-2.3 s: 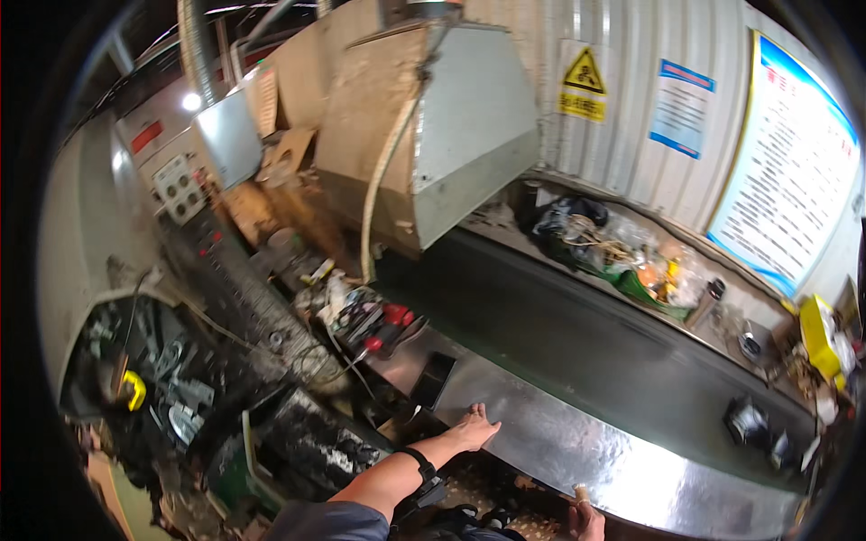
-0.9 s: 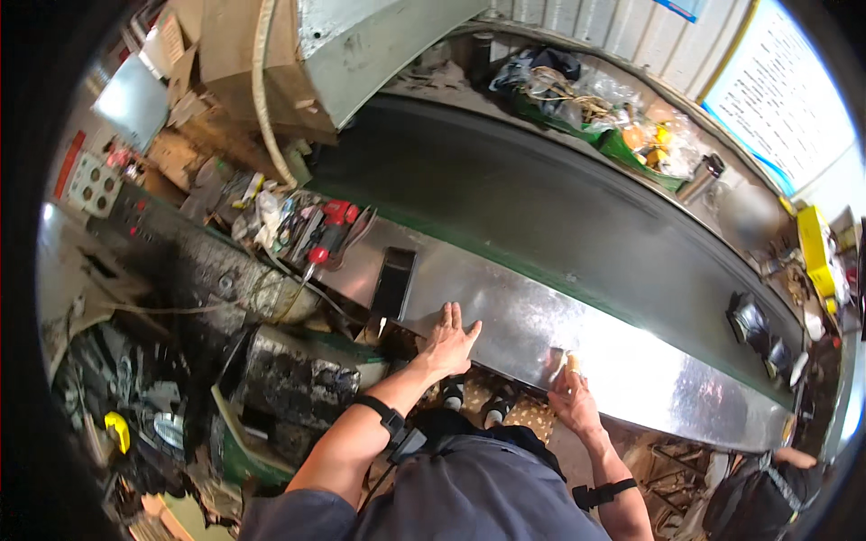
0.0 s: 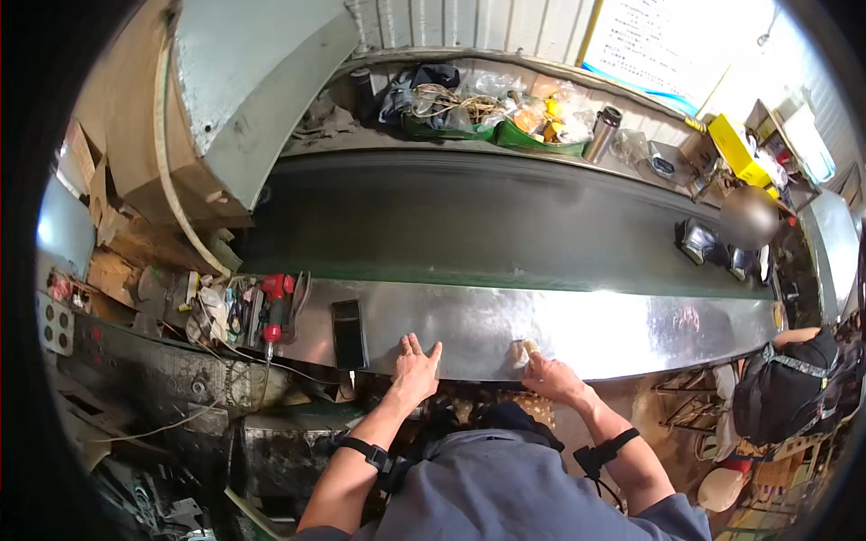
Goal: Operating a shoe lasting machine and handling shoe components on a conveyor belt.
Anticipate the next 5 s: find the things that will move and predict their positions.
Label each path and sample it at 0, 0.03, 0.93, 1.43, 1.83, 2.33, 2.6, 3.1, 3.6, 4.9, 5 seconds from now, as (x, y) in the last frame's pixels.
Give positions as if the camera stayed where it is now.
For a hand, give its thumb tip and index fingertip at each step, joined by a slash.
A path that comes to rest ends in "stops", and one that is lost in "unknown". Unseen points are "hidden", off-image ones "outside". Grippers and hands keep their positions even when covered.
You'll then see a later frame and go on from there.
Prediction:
black leather shoe upper: hidden hidden (270, 197) (270, 197) (270, 197) (270, 197) (270, 197) (270, 192) (422, 185) (564, 305) (565, 304)
left hand: (431, 380)/(438, 344) (430, 380)/(438, 344) (418, 379)/(430, 339) (413, 375)/(431, 342) (417, 365)/(432, 342) (418, 368)/(434, 343) (338, 276)/(342, 259) (274, 237)/(267, 214) (275, 219)/(278, 228) (492, 376)/(502, 365) (509, 398)/(508, 386)
right hand: (527, 380)/(532, 367) (527, 380)/(532, 368) (520, 384)/(523, 365) (520, 387)/(526, 367) (524, 386)/(528, 365) (528, 375)/(531, 354) (526, 363)/(520, 345) (460, 317)/(471, 285) (453, 257)/(494, 254) (620, 339)/(603, 339) (625, 344)/(613, 337)

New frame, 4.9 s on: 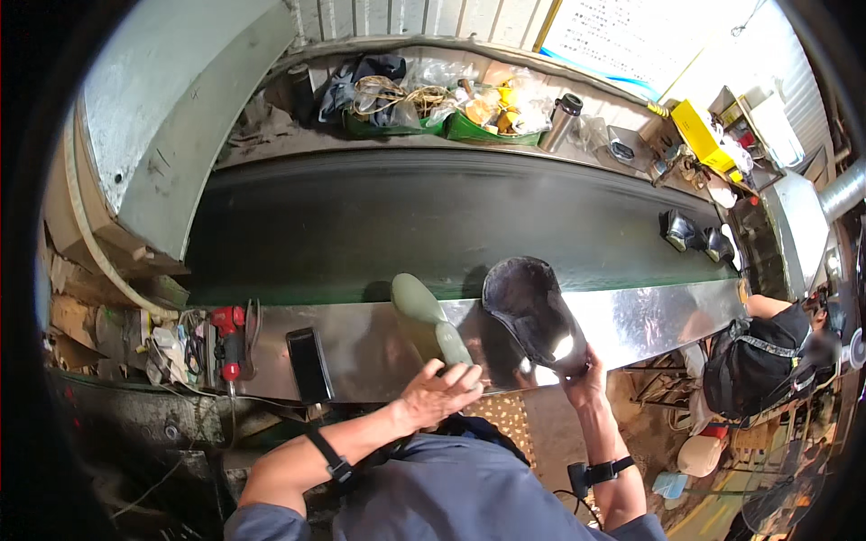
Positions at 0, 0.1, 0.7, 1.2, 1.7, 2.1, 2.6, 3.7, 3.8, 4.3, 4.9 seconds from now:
black leather shoe upper: (533, 315) (535, 317) (444, 340) (469, 370) (439, 404) outside hidden outside stops
green plastic shoe last: (430, 319) (432, 329) (476, 392) (504, 409) (496, 456) outside hidden outside stops
left hand: (464, 395)/(474, 384) (484, 413)/(481, 401) (399, 273)/(394, 278) (443, 330)/(402, 324) (383, 341)/(375, 341) outside outside outside outside outside outside
right hand: (591, 341)/(573, 338) (597, 347)/(584, 339) (458, 410)/(513, 362) (502, 438)/(504, 387) (486, 383)/(492, 330) (332, 526)/(315, 499) outside outside outside outside (281, 468)/(284, 451)

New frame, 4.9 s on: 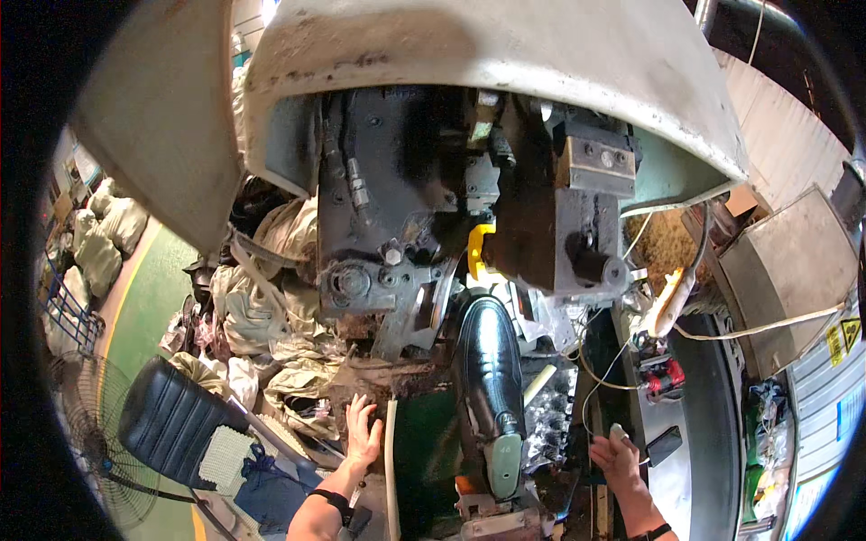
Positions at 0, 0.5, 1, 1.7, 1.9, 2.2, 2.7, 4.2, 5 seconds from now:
black leather shoe upper: (489, 365) (489, 365) (482, 364) (481, 363) (490, 369) (490, 369) (490, 369) (490, 369) (511, 374)
left hand: (377, 424)/(371, 408) (476, 437)/(466, 405) (481, 432)/(470, 422) (475, 419)/(472, 409) (464, 417)/(463, 414) (475, 442)/(472, 431) (461, 427)/(456, 422) (448, 470)/(460, 466) (510, 405)/(514, 403)
right hand: (614, 433)/(612, 431) (576, 423)/(579, 413) (572, 427)/(582, 413) (574, 418)/(581, 404) (572, 416)/(576, 402) (565, 414)/(569, 398) (555, 413)/(558, 395) (555, 412)/(561, 398) (458, 467)/(515, 417)

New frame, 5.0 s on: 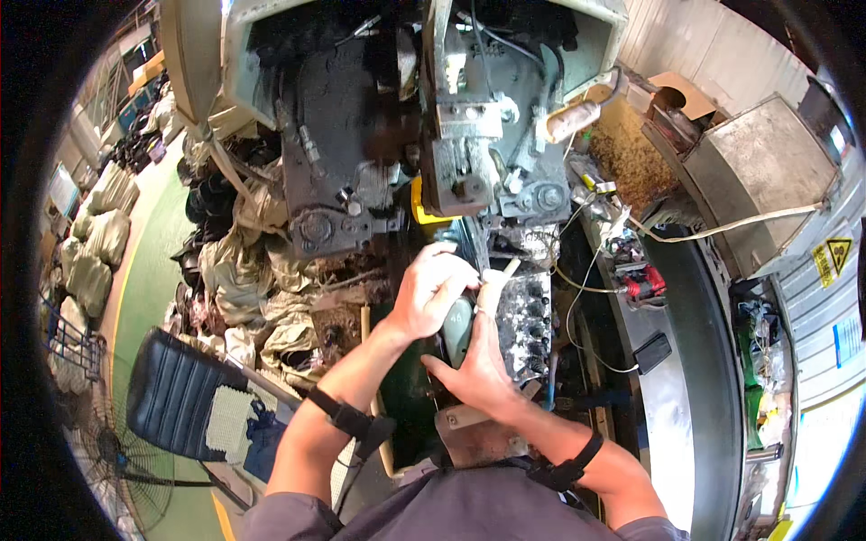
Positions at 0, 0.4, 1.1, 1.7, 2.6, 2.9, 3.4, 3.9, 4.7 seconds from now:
black leather shoe upper: (463, 246) (456, 254) (503, 396) (629, 434) outside stops
green plastic shoe last: (457, 329) (463, 320) (548, 494) (652, 467) outside stops
black leather shoe upper: hidden hidden hidden hidden (708, 263) (708, 263) (703, 259) (700, 255) (800, 399)
left hand: (467, 279)/(474, 281) (387, 289)/(400, 279) (497, 357)/(478, 319) (593, 362)/(594, 363) (581, 438)/(567, 440) (663, 398)/(655, 396) (654, 255)/(650, 238) (680, 271)/(677, 259) (742, 411)/(747, 400)
right hand: (432, 361)/(482, 305) (440, 342)/(494, 297) (538, 485)/(579, 426) (615, 511)/(678, 440) (649, 514)/(653, 510) (631, 471)/(642, 459) (648, 486)/(663, 483) (662, 475)/(672, 476) (722, 442)/(754, 442)

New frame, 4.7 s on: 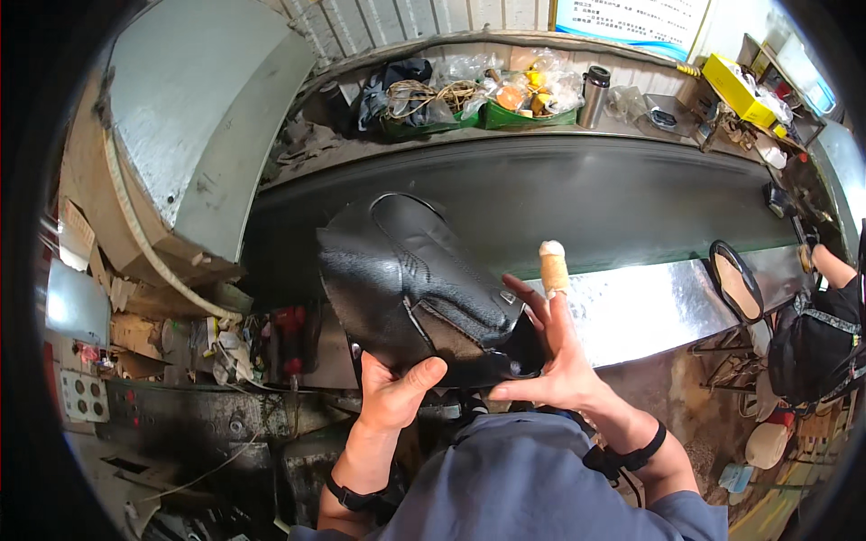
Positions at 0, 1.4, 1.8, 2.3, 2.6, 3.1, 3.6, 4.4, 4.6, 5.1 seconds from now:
black leather shoe upper: (419, 291) (409, 380) (458, 324) (437, 304) (483, 290) (522, 269) (526, 206) (579, 254) (597, 272) (617, 323)
green plastic shoe last: hidden hidden hidden hidden hidden hidden hidden (485, 304) (507, 316) (520, 320)
left hand: (439, 362)/(428, 317) (395, 375)/(384, 334) (353, 333)/(352, 311) (396, 299)/(400, 287) (362, 279)/(355, 271) (276, 266)/(258, 273) (311, 250)/(293, 251) (506, 366)/(519, 350) (573, 384)/(571, 369) (479, 248)/(487, 253)
right hand: (493, 394)/(546, 267) (513, 441)/(507, 373) (582, 339)/(561, 304) (572, 351)/(544, 328) (571, 324)/(574, 302) (602, 328)/(605, 320) (609, 304)/(591, 302) (650, 312)/(635, 306) (669, 321)/(659, 309) (668, 358)/(680, 326)

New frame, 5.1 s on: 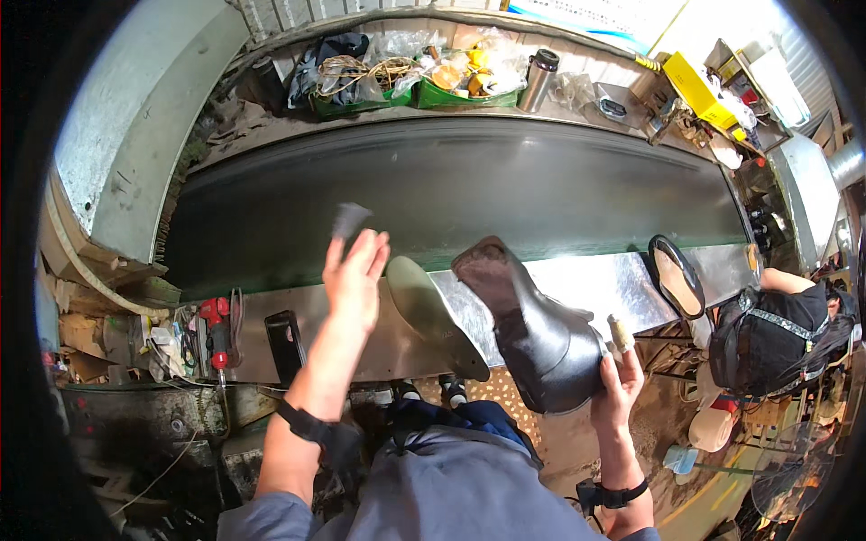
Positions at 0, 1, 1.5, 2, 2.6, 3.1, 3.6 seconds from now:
black leather shoe upper: (534, 331) (446, 353) (382, 411) outside outside outside outside
green plastic shoe last: (433, 318) (483, 398) (461, 457) outside outside outside outside
small gray fabric scrap: (349, 219) (338, 243) stops
left hand: (387, 241)/(397, 245) (429, 298)/(392, 295) (358, 334)/(353, 337) outside outside outside outside
right hand: (597, 360)/(612, 326) (489, 419)/(495, 362) (471, 418)/(459, 362) outside outside outside outside/(239, 536)

